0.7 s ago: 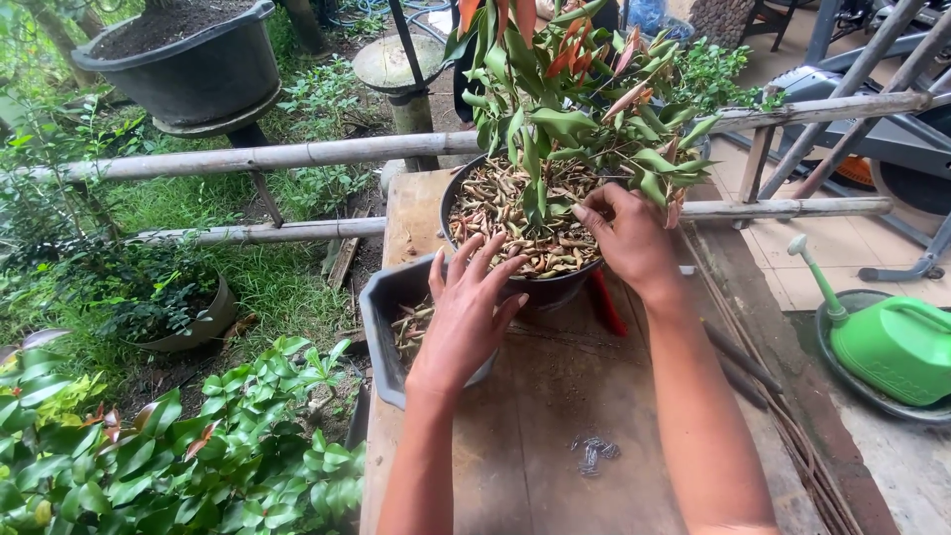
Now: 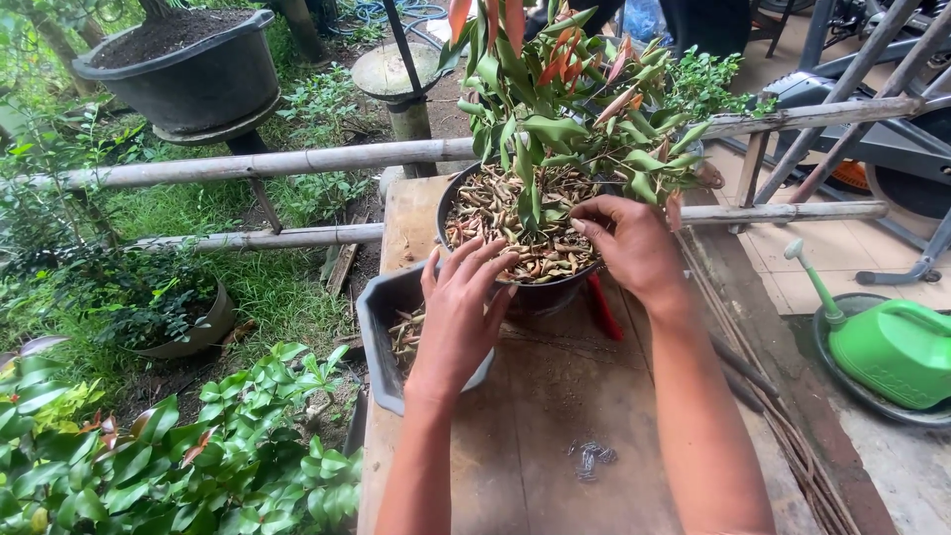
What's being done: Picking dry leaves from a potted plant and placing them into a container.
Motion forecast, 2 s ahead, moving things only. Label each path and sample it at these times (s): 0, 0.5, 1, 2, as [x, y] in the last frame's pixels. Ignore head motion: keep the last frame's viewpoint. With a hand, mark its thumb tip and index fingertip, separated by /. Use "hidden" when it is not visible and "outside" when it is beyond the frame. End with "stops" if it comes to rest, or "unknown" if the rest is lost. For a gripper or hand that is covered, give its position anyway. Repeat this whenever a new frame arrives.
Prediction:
small curled dry leaf: [576, 224] [501, 266] hidden hidden
left hand: [516, 290]/[518, 258] [502, 271]/[506, 258] [397, 312]/[389, 295] [541, 323]/[536, 273]
right hand: [576, 227]/[570, 219] [511, 280]/[499, 266] [440, 324]/[428, 313] [590, 221]/[575, 217]

